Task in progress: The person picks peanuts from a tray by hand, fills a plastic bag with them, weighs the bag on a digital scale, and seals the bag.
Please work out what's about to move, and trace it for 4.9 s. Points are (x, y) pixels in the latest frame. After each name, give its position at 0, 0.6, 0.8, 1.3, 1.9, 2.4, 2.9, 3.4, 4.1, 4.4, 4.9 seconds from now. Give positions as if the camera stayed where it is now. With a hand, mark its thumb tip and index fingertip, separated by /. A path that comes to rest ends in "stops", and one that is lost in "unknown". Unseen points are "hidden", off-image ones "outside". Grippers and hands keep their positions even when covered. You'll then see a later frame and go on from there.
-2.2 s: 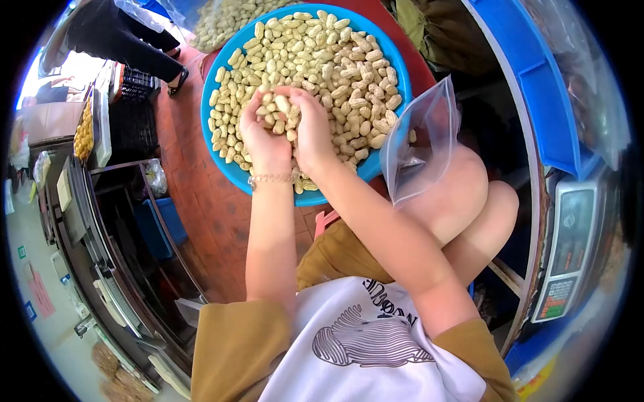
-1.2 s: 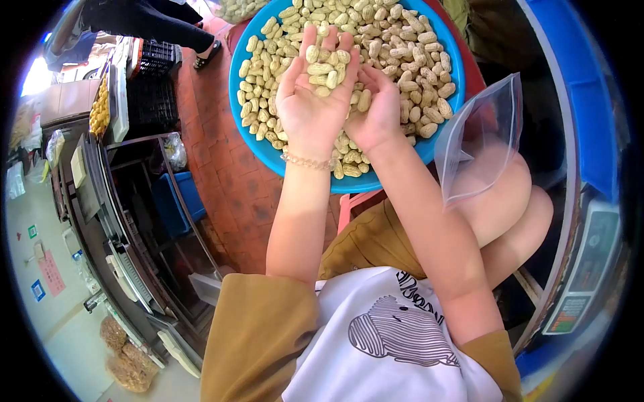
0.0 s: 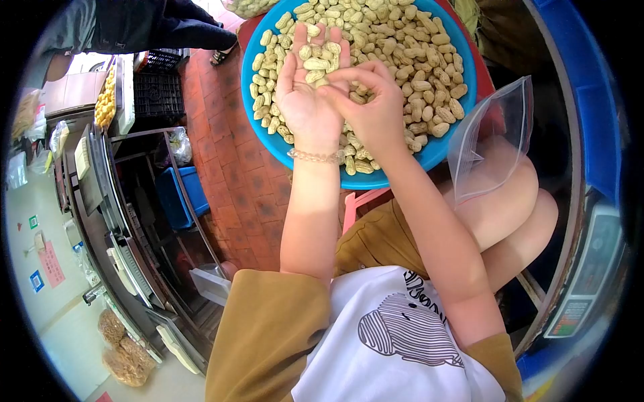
small handful of peanuts: (323, 63) (321, 65) (321, 63) (367, 72) (383, 84) (379, 89) (379, 87) (385, 88) (383, 93) stops
left hand: (287, 57)/(300, 26) (284, 60)/(294, 31) (280, 58)/(296, 44) (364, 55)/(367, 49) (210, 96)/(210, 87) (279, 105)/(275, 97) (248, 136)/(222, 133) outside outside outside outside
right hand: (326, 95)/(334, 80) (327, 94)/(332, 85) (337, 78)/(340, 74) (365, 59)/(365, 54) (376, 60)/(372, 46) (371, 68)/(370, 49) (372, 67)/(372, 48) (380, 65)/(380, 50) (377, 67)/(374, 49) stops

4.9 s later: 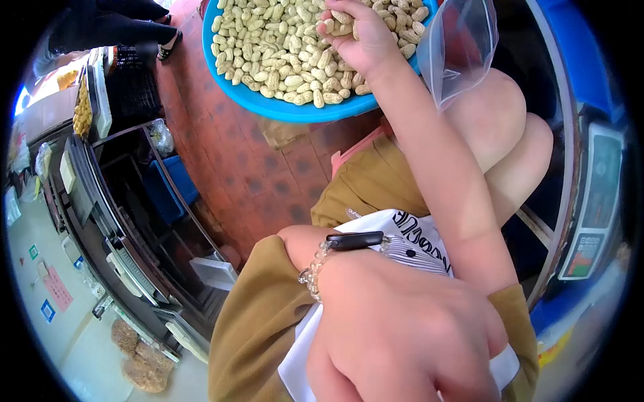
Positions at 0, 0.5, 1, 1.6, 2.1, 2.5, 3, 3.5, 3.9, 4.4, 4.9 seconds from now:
small handful of peanuts: (340, 24) (338, 23) outside hidden hidden hidden hidden hidden hidden hidden hidden
large handful of peanuts: hidden hidden hidden hidden hidden (317, 27) (308, 26) (310, 23) (309, 24) (320, 28) (338, 9)
left hand: (418, 401)/(451, 397) (502, 334)/(548, 319) outside (304, 6)/(308, 6) (298, 9)/(303, 10) (293, 6)/(312, 0) (271, 16)/outside (259, 22)/outside (264, 21)/outside (278, 9)/outside outside
right hand: (329, 4)/outside (332, 1)/outside outside (307, 22)/(315, 10) (308, 17)/(316, 12) (308, 12)/(314, 8) outside outside outside outside outside

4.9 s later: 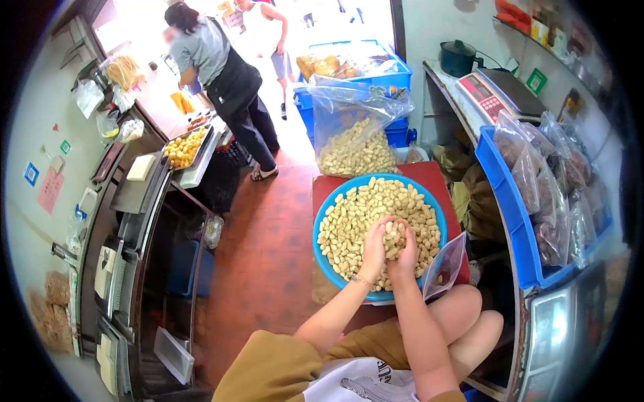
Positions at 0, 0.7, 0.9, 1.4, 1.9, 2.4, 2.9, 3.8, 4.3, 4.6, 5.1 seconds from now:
clear plastic zip bag: (444, 266) (444, 266) (444, 266) (444, 266) (444, 266) (444, 266) (444, 266) (449, 261) (450, 262) (462, 259) (462, 262)
large handful of peanuts: (394, 239) (404, 266) (439, 271) (445, 285) (442, 284) (449, 278) (438, 285) (444, 272) (446, 266) (456, 265) (450, 269)
left hand: (382, 227)/(393, 220) (391, 253)/(409, 235) (427, 258)/(444, 240) (437, 268)/(452, 254) (439, 268)/(447, 255) (442, 263)/(447, 249) (399, 371)/(415, 371) (436, 283)/(446, 268) (439, 288)/(441, 282) (444, 291)/(449, 290) (445, 295)/(456, 291)
right hand: (409, 230)/(400, 221) (433, 255)/(424, 249) (467, 258)/(456, 251) (472, 275)/(464, 265) (464, 274)/(465, 263) (470, 274)/(471, 260) (452, 272)/(453, 261) (458, 269)/(451, 265) (454, 249)/(459, 239) (485, 234)/(482, 234) (486, 234)/(487, 233)

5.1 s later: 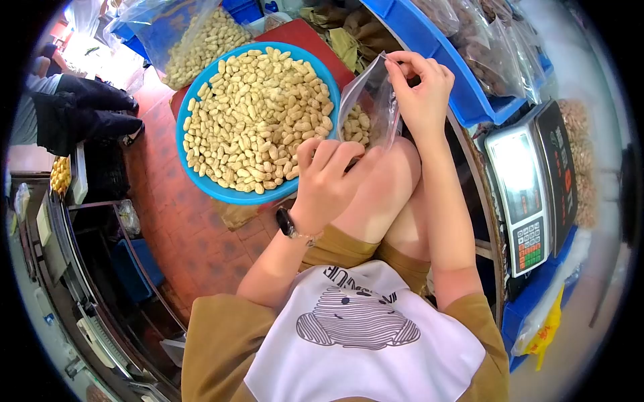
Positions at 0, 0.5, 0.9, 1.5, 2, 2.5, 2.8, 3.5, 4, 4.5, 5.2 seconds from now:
clear plastic zip bag: (368, 111) (368, 116) (369, 119) (354, 132) stops
large handful of peanuts: (356, 125) hidden hidden hidden (354, 144) stops
large handful of peanuts: hidden hidden hidden hidden hidden hidden hidden hidden hidden (261, 118) (251, 106)
left hand: (362, 163)/(377, 153) (360, 178)/(369, 166) (360, 177)/(368, 165) (260, 107)/(248, 96) (247, 105)/(245, 90) (251, 120)/(247, 102) (252, 125)/(255, 117) (247, 121)/(248, 118) (239, 119)/(247, 118) (251, 105)/(256, 99) (226, 101)/(233, 91)
right hand: (390, 66)/(392, 64) (383, 74)/(380, 70) (383, 75)/(381, 68) (306, 107)/(300, 83) (254, 109)/(256, 105) (246, 116)/(253, 99) (239, 120)/(251, 110) (243, 120)/(255, 119) (246, 116)/(249, 119) (263, 99)/(259, 100) (268, 80)/(251, 76)

